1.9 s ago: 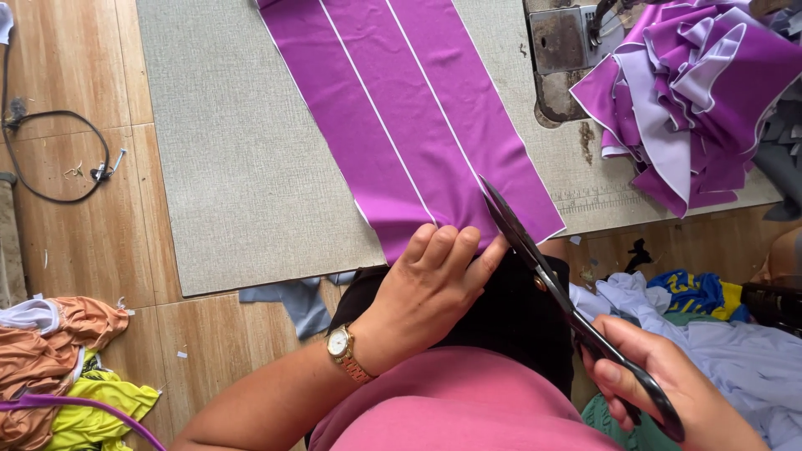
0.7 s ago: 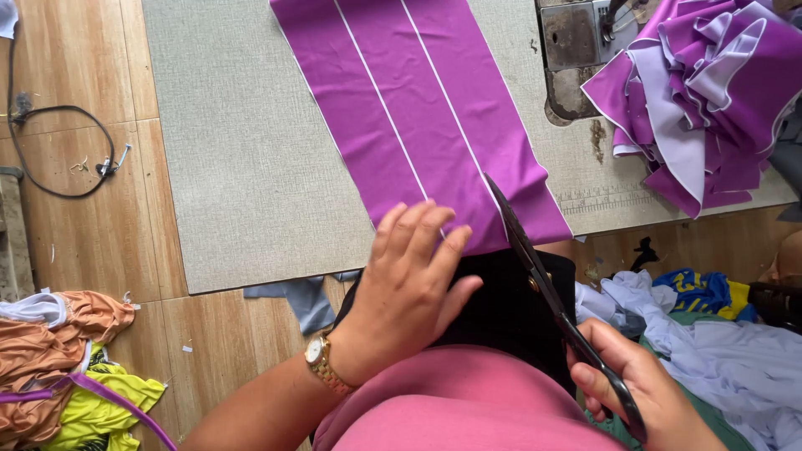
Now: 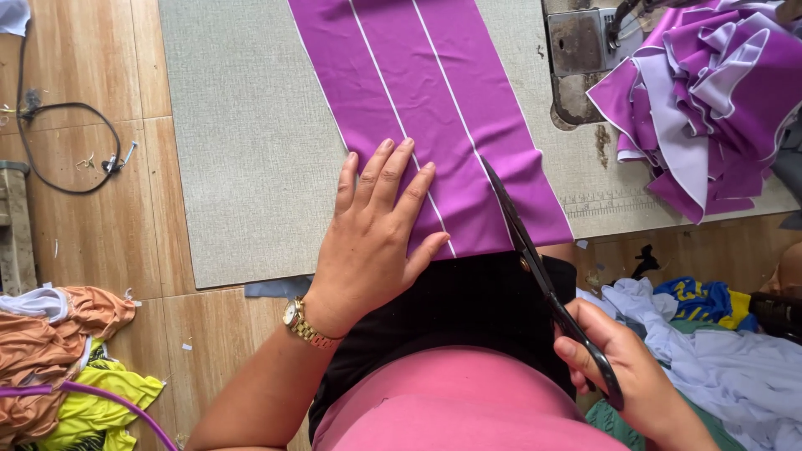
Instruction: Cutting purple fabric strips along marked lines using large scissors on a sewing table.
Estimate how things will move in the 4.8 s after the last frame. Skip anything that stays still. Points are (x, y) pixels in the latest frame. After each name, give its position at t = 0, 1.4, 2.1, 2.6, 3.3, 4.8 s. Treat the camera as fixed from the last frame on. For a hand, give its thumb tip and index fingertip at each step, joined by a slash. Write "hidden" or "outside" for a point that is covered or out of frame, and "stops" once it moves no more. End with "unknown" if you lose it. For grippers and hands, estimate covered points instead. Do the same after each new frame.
left hand: (447, 235)/(434, 166) (448, 235)/(422, 149) (448, 237)/(419, 148) (459, 255)/(426, 156) (451, 236)/(411, 147) (459, 255)/(411, 144)
right hand: (556, 342)/(557, 342) (548, 339)/(546, 345) (545, 329)/(550, 340) (541, 339)/(557, 352) stops

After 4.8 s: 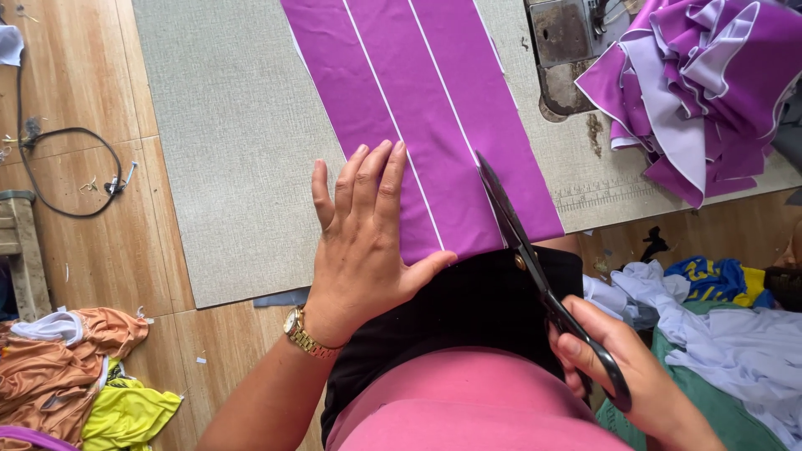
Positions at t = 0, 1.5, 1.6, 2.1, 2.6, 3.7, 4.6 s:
large black scissors: (539, 276) (538, 275) (529, 260) (525, 256) (513, 227) (501, 199) (492, 154)
left hand: (459, 257)/(401, 150) (453, 234)/(401, 148) (436, 224)/(399, 148) (449, 256)/(403, 149) (444, 236)/(398, 147) (460, 205)/(409, 121) (503, 251)/(491, 182)
right hand: (553, 336)/(562, 351) (554, 335)/(560, 350) (542, 320)/(543, 329) (540, 315)/(555, 333) (526, 287)/(538, 301) (510, 249)/(532, 272) (498, 197)/(516, 229)

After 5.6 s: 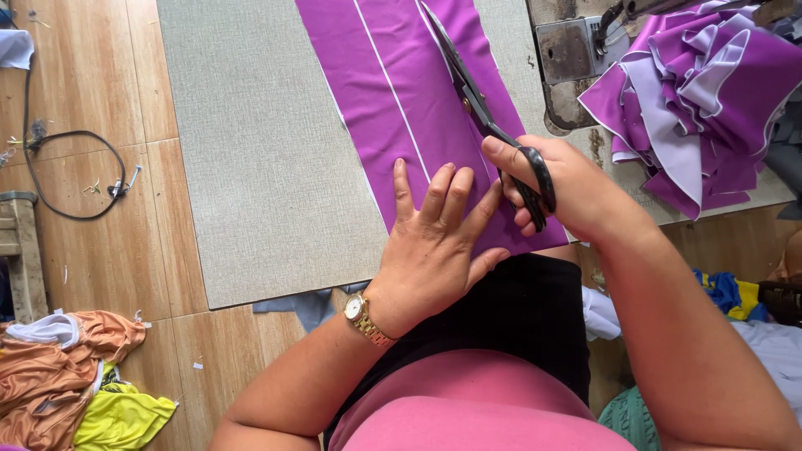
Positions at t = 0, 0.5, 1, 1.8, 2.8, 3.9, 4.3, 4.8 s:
large black scissors: (476, 108) (460, 75) (447, 43) (522, 31) (522, 60) (522, 60) (522, 60) (526, 68)
purple fabric panel with white lines: (424, 125) (423, 125) (427, 122) (412, 134) (390, 149) (380, 142) (417, 130) (413, 112)
narrow purple fabric strip: hidden hidden hidden (479, 96) (474, 119) (728, 95) (737, 106) (737, 106)
left hand: (508, 255)/(502, 181) (506, 254)/(507, 179) (507, 254)/(504, 181) (503, 242)/(481, 165) (475, 214)/(452, 155) (481, 222)/(444, 152) (457, 122)/(413, 35) (445, 50)/outside
right hand: (485, 141)/(505, 180) (461, 101)/(493, 149) (442, 64)/(472, 108) (476, 38)/(537, 70) (529, 245)/(536, 233) (717, 162)/(746, 84) (598, 189)/(594, 152) (516, 153)/(535, 129)

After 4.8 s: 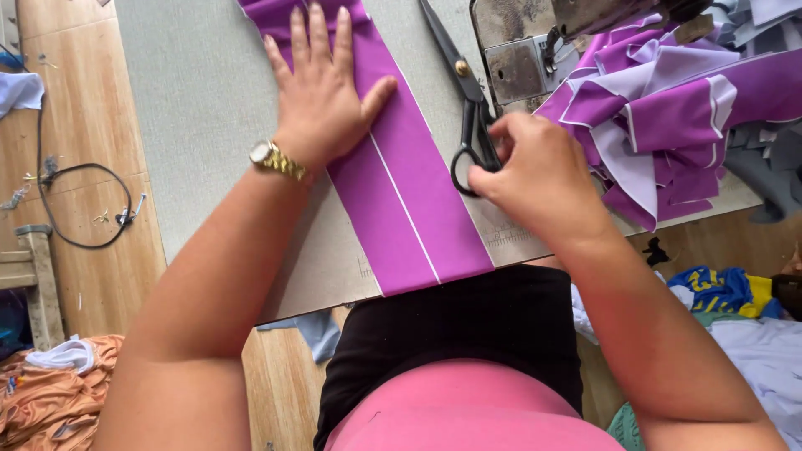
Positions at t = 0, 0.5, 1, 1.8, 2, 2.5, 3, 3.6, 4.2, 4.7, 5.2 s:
large black scissors: (470, 90) (585, 256) (589, 298) (512, 322) (508, 317) (516, 325) (511, 317) (499, 295) (495, 286) (498, 288) (512, 313)
purple fabric panel with white lines: (373, 135) (378, 142) (375, 129) (388, 147) (392, 147) (396, 153) (395, 155) (397, 160) (405, 165) stops
left hand: (396, 76)/(343, 8) (413, 165)/(378, 89) (385, 201)/(373, 155) (417, 253)/(381, 192) (422, 254)/(382, 190) (426, 257)/(383, 192) (431, 260)/(383, 193) (435, 271)/(391, 198) (454, 309)/(453, 266) (459, 319)/(469, 291) (429, 264)/(379, 185)
right hand: (471, 171)/(490, 146) (603, 338)/(602, 316) (614, 364)/(589, 361) (547, 402)/(545, 393) (537, 398)/(544, 393) (543, 403)/(557, 407) (532, 392)/(555, 400) (522, 367)/(545, 373) (520, 351)/(544, 369) (522, 356)/(538, 363) (536, 384)/(553, 392)

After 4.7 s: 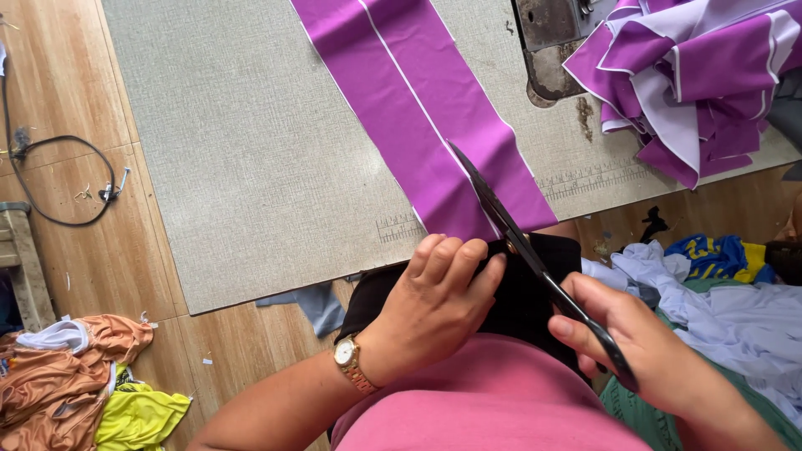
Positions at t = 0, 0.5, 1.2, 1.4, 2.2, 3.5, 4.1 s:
large black scissors: (526, 253) (541, 280) (528, 272) (526, 257) (521, 252) (539, 280) (532, 270)
left hand: (488, 285)/(500, 256) (452, 229)/(400, 143) (445, 220)/(402, 133) (446, 222)/(404, 134) (450, 221)/(397, 133) (454, 216)/(389, 130) (445, 217)/(391, 130)
right hand: (549, 323)/(564, 330) (563, 351)/(579, 358) (550, 341)/(568, 348) (547, 328)/(555, 335) (543, 322)/(550, 333) (561, 347)/(575, 360) (552, 341)/(570, 347)

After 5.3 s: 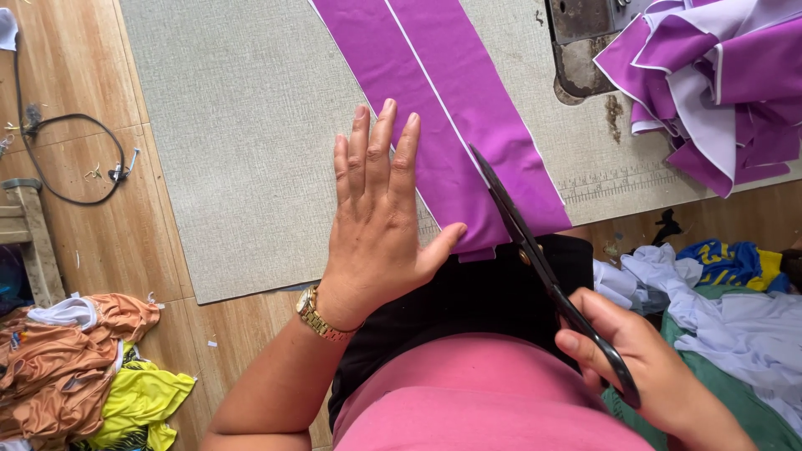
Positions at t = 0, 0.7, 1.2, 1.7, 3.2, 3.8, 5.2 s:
large black scissors: (539, 263) (540, 272) (534, 261) (535, 264) (514, 214) (515, 185) (483, 136)
purple fabric panel with white lines: (451, 123) (448, 122) (448, 121) (445, 122) (440, 123) (446, 116) (441, 110)
left hand: (472, 228)/(414, 120) (458, 205)/(409, 120) (462, 204)/(409, 121) (476, 234)/(412, 121) (470, 230)/(440, 148) (496, 271)/(502, 202) (519, 288)/(519, 229)
right hand: (560, 337)/(580, 346) (556, 343)/(580, 353) (553, 333)/(574, 345) (557, 335)/(568, 350) (531, 273)/(557, 298) (543, 239)/(562, 269) (498, 183)/(525, 208)

